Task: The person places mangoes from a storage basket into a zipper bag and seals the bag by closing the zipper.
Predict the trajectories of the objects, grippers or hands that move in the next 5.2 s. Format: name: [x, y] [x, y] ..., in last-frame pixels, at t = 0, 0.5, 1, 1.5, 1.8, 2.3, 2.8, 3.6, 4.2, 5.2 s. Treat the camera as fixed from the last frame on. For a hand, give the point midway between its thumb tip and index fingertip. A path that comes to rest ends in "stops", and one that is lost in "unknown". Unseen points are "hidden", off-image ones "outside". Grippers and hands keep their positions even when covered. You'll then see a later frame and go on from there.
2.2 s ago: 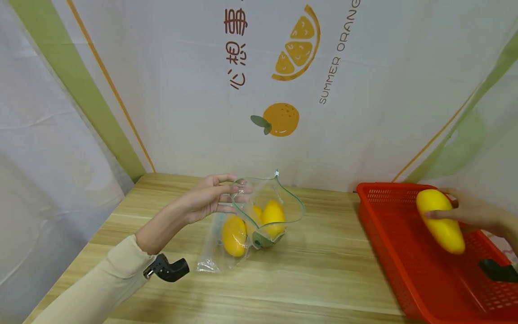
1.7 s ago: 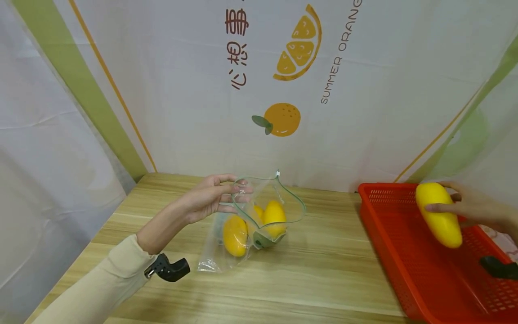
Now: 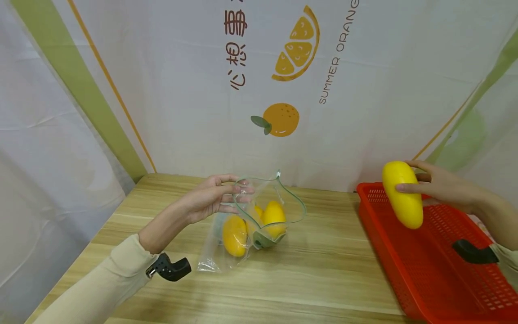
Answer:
large yellow mango: [402, 193] [392, 192] [377, 193] [363, 192] [358, 193] [353, 193] [339, 189] [313, 182] [302, 181] [292, 190]
left hand: [238, 189] [238, 189] [239, 189] [238, 190] [239, 189] [240, 190] [241, 189] [244, 189] [248, 187] [251, 184]
right hand: [397, 176] [386, 175] [372, 175] [358, 175] [355, 175] [349, 175] [335, 171] [310, 163] [299, 162] [285, 176]

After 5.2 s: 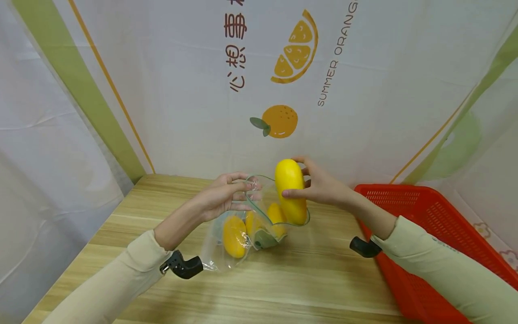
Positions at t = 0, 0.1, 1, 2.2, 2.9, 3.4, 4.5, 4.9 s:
large yellow mango: [291, 191] [290, 192] [273, 196] [258, 192] [241, 217] [246, 220] stops
clear zipper bag of mangoes: [255, 222] [255, 222] [252, 217] [253, 204] [258, 195] [259, 207] [260, 212] [261, 213]
left hand: [250, 185] [250, 185] [243, 169] [229, 155] [228, 144] [241, 143] [273, 161] [254, 163]
right hand: [283, 177] [282, 177] [298, 186] [296, 183] [295, 169] [286, 183] [282, 197] [294, 215]

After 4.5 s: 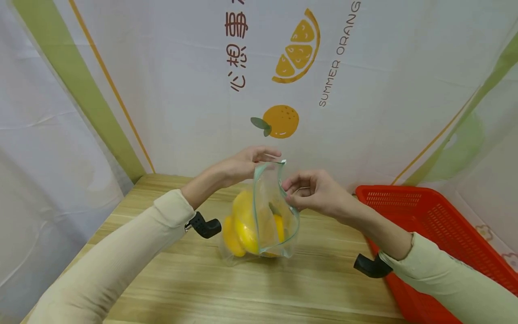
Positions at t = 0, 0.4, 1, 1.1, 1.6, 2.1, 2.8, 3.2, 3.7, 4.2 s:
large yellow mango: [247, 222] [249, 222] [236, 212] [235, 213] [239, 222] [247, 229] [272, 233] [273, 228] [271, 224] [274, 221]
clear zipper bag of mangoes: [261, 213] [262, 214] [255, 203] [255, 202] [252, 199] [255, 197] [270, 201] stops
left hand: [274, 161] [254, 163] [225, 154] [221, 154] [209, 155] [202, 150] [211, 154] [215, 158] [218, 160] [230, 164]
right hand: [282, 198] [295, 217] [317, 219] [318, 209] [313, 173] [321, 164] [328, 154] [323, 154] [317, 150] [292, 148]

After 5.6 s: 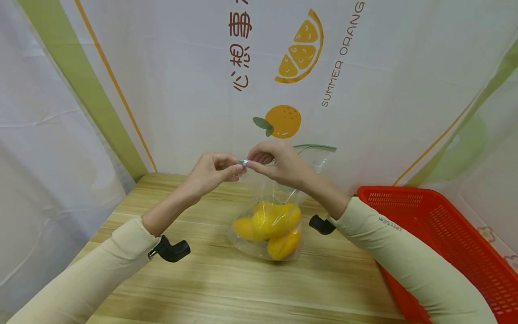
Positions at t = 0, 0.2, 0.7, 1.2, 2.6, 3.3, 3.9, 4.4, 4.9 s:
left hand: [239, 169] [239, 169] [238, 170] [237, 171] [237, 174] [236, 174] [236, 173] [236, 170] [233, 157]
right hand: [243, 165] [242, 166] [243, 167] [249, 170] [253, 174] [253, 175] [255, 174] [257, 170] [261, 161]

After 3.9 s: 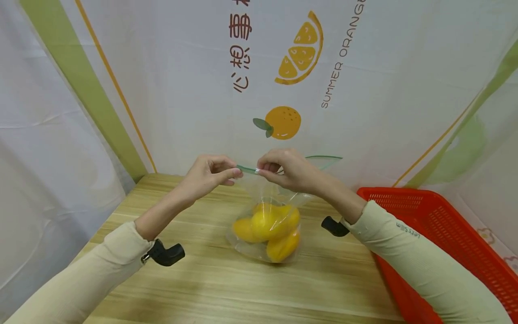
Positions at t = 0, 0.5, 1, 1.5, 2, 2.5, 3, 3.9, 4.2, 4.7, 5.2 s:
large yellow mango: [274, 222] [274, 222] [272, 231] [273, 234] stops
left hand: [236, 173] [236, 171] [233, 158] [232, 154] stops
right hand: [255, 175] [256, 171] [260, 162] [262, 158] [262, 158] [263, 158] [265, 156] [271, 157] [274, 157] [275, 158] [278, 159]

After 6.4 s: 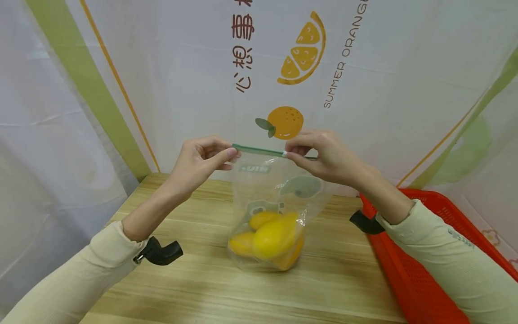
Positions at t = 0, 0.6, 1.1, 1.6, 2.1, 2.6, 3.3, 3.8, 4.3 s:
right hand: [283, 158] [289, 160] [290, 161] [290, 161] [292, 161] [293, 162] [294, 162] [296, 162] [299, 162]

